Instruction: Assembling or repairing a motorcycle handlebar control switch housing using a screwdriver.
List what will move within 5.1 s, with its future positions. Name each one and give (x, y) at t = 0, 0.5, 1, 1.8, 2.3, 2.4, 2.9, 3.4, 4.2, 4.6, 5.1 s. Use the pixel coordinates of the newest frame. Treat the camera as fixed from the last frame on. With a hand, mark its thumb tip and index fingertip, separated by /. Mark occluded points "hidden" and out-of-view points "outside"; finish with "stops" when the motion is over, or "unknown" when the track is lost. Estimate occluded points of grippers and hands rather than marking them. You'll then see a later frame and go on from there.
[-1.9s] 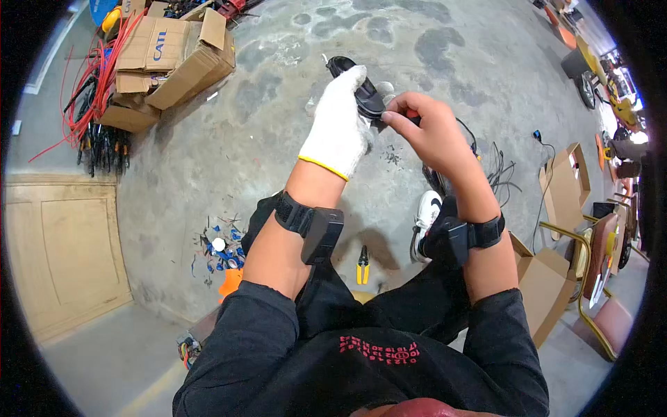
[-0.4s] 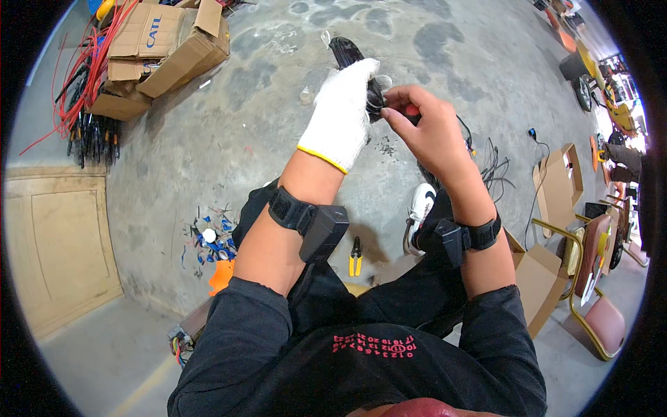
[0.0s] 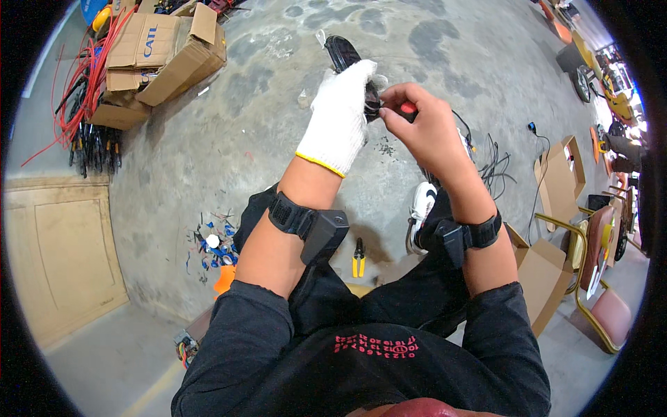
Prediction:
black oval plastic cover: (354, 71) (355, 82) (338, 73) (263, 108) (276, 98) (281, 98) (323, 84) (376, 58) (393, 66) (382, 88) (385, 73)
white-framed oval display panel: (349, 77) (350, 84) (331, 76) (260, 115) (271, 106) (277, 105) (315, 91) (365, 62) (375, 66) (364, 90) (362, 88)
red and black screwdriver: (409, 112) (431, 140) (412, 171) (378, 210) (391, 211) (393, 215) (412, 153) (427, 157) (425, 107) (416, 126) (426, 158)
left hand: (366, 65)/(369, 74) (358, 66)/(364, 74) (334, 52)/(344, 61) (253, 87)/(272, 92) (269, 77)/(290, 84) (274, 76)/(294, 81) (306, 54)/(339, 60) (345, 35)/(376, 28) (341, 26)/(384, 27) (343, 36)/(379, 45) (316, 36)/(363, 41)
right hand: (386, 112)/(386, 96) (413, 96)/(413, 89) (397, 133)/(397, 133) (389, 183)/(386, 186) (390, 185)/(391, 195) (396, 186)/(392, 197) (399, 102)/(398, 107) (409, 85)/(407, 70) (395, 102)/(412, 76) (389, 123)/(403, 91) (394, 114)/(398, 90)

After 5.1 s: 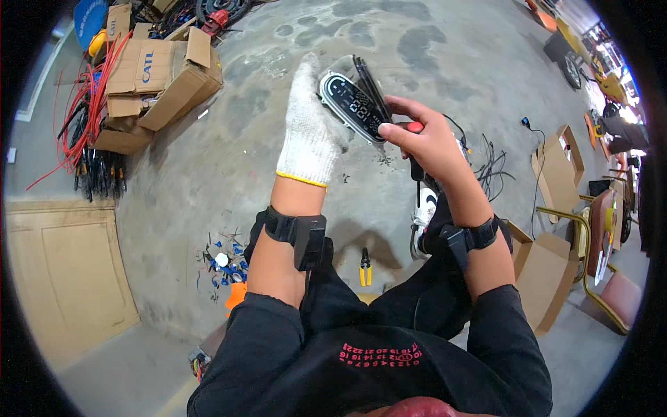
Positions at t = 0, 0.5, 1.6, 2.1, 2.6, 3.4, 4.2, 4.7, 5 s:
black oval plastic cover: (372, 91) (372, 101) (435, 89) (584, 167) (452, 194) hidden (431, 170) stops
white-framed oval display panel: (352, 106) (349, 104) (344, 108) (349, 110) (296, 194) (323, 170) (396, 151) (455, 126) (447, 138)
red and black screwdriver: (417, 167) (413, 136) (453, 179) (595, 213) (523, 187) (426, 164) (427, 160) hidden hidden
left hand: (306, 61)/(349, 61) (309, 65)/(355, 61) (288, 66)/(330, 61) (295, 73)/(336, 69) (242, 144)/(294, 140) (300, 121)/(328, 126) (365, 152)/(343, 152) (347, 162)/(329, 165) (341, 162)/(323, 160)
right hand: (383, 129)/(386, 104) (378, 139)/(389, 109) (422, 137)/(429, 118) (577, 208)/(593, 184) (450, 214)/(464, 206) (414, 165)/(415, 150) (413, 164)/(407, 157) (458, 132)/(463, 135) (452, 144)/(458, 144)

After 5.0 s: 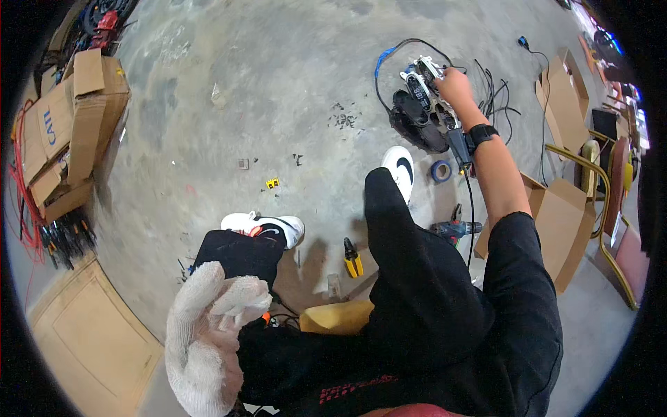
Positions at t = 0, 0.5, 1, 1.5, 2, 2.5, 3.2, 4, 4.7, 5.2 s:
orange plastic fairing piece: (232, 323) (232, 323) (232, 323) (232, 323) (243, 305) (245, 302) (236, 324) (41, 233) (324, 214) (332, 217)
left hand: (201, 347)/(202, 258) (316, 341)/(320, 301) outside (245, 327)/(250, 325) (253, 308)/(261, 302) (252, 308)/(258, 301) (237, 335)/(238, 327) (69, 272)/(68, 245) (293, 229)/(294, 220) (310, 232)/(308, 224)
right hand: (438, 79)/(445, 78) (459, 168)/(466, 166) (482, 186)/(487, 183) (505, 196)/(509, 192) (504, 202)/(509, 197) (509, 259)/(508, 263) (476, 256)/(478, 255) (458, 269)/(460, 273) (472, 281)/(472, 285) (475, 283)/(474, 281)

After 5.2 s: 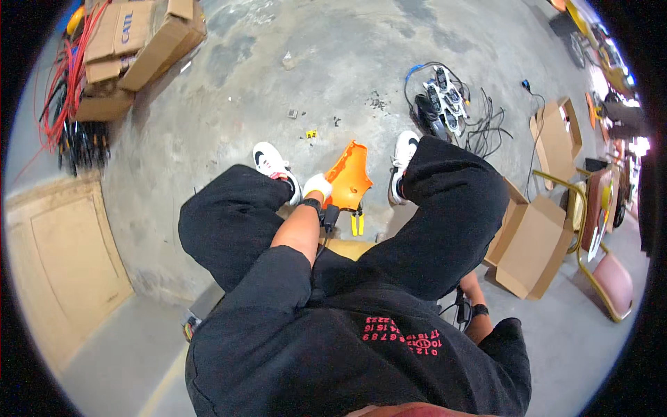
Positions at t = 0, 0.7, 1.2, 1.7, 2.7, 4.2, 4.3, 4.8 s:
orange plastic fairing piece: (349, 177) (355, 200) (346, 195) stops
white-framed oval display panel: (432, 97) (432, 97) (432, 97) (432, 97) (432, 97) (425, 110) stops
left hand: (328, 184)/(327, 180) (332, 199)/(335, 194) (327, 199)/(323, 197) (325, 199)/(320, 196) (260, 91)/(253, 73) (286, 114)/(271, 103) (294, 121)/(283, 101) (287, 136)/(277, 109)
right hand: (459, 270)/(458, 269) (453, 264)/(456, 254) (447, 260)/(450, 254) (444, 249)/(442, 250) (457, 100)/(461, 103) (430, 112)/(435, 113) (428, 115)/(435, 117) (423, 113)/(431, 111)

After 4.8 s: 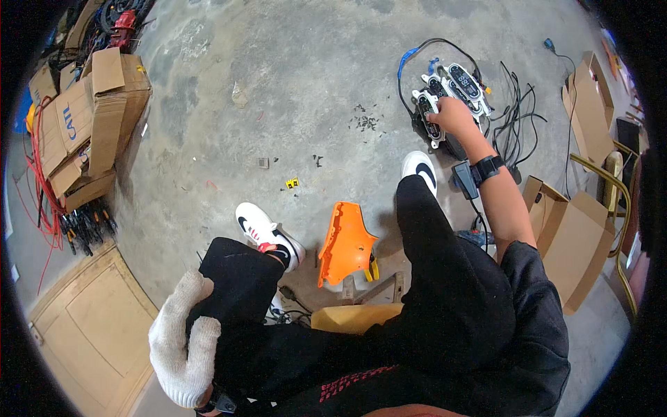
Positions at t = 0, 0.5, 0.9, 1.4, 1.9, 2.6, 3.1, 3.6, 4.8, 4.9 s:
red and black screwdriver: hidden (486, 147) hidden (349, 347) (308, 339) (320, 340) (338, 341) (375, 330) (356, 309) (361, 306)
white-framed oval display panel: (428, 115) (446, 102) hidden (230, 194) (198, 197) (161, 210) (199, 251) (221, 265) (181, 261) (175, 266)
black oval cover with cable: hidden (463, 81) hidden (130, 301) (202, 291) (197, 307) (219, 305) (229, 294) (143, 321) (138, 326)
left hand: (211, 330)/(190, 284) (222, 331)/(205, 297) outside/(153, 364) (87, 309)/(86, 243) (134, 260)/(139, 211) (70, 266)/(101, 171) (82, 271)/(117, 188) (95, 270)/(142, 199) (111, 339)/(131, 258) (103, 341)/(119, 262)
right hand: (431, 120)/(441, 114) (450, 109)/(461, 105) unknown

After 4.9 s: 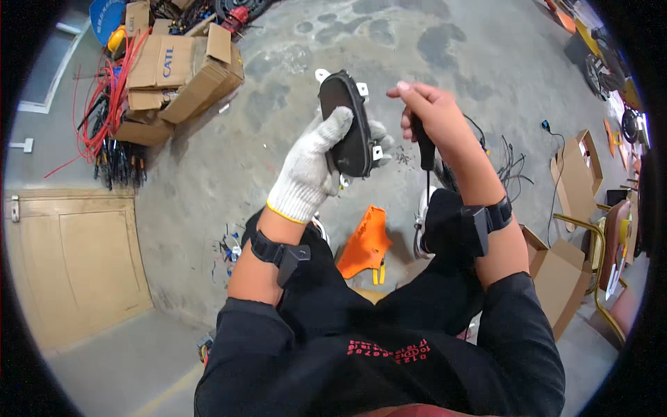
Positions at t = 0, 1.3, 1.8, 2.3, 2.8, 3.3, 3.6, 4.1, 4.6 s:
red and black screwdriver: (426, 153) (404, 192) (396, 190) hidden hidden hidden hidden hidden hidden
white-framed oval display panel: (355, 127) (368, 165) (361, 169) (372, 164) (367, 151) (367, 156) (364, 157) (370, 154) (346, 135)
black oval cover with cable: (346, 125) (355, 175) (348, 180) (357, 173) (355, 164) (353, 169) (349, 170) (358, 165) (337, 151)
left hand: (343, 110)/(362, 101) (337, 165)/(377, 159) (323, 168)/(368, 171) (341, 159)/(380, 154) (333, 143)/(379, 144) (335, 147)/(378, 150) (336, 152)/(375, 151) (345, 146)/(383, 148) (315, 127)/(355, 132)
right hand: (404, 82)/(392, 96) (357, 162)/(340, 153) (359, 153)/(342, 148) (363, 155)/(344, 146) (363, 168)/(363, 157) (361, 158)/(351, 148) (357, 160)/(344, 150) (365, 160)/(360, 150) (367, 167)/(352, 147)

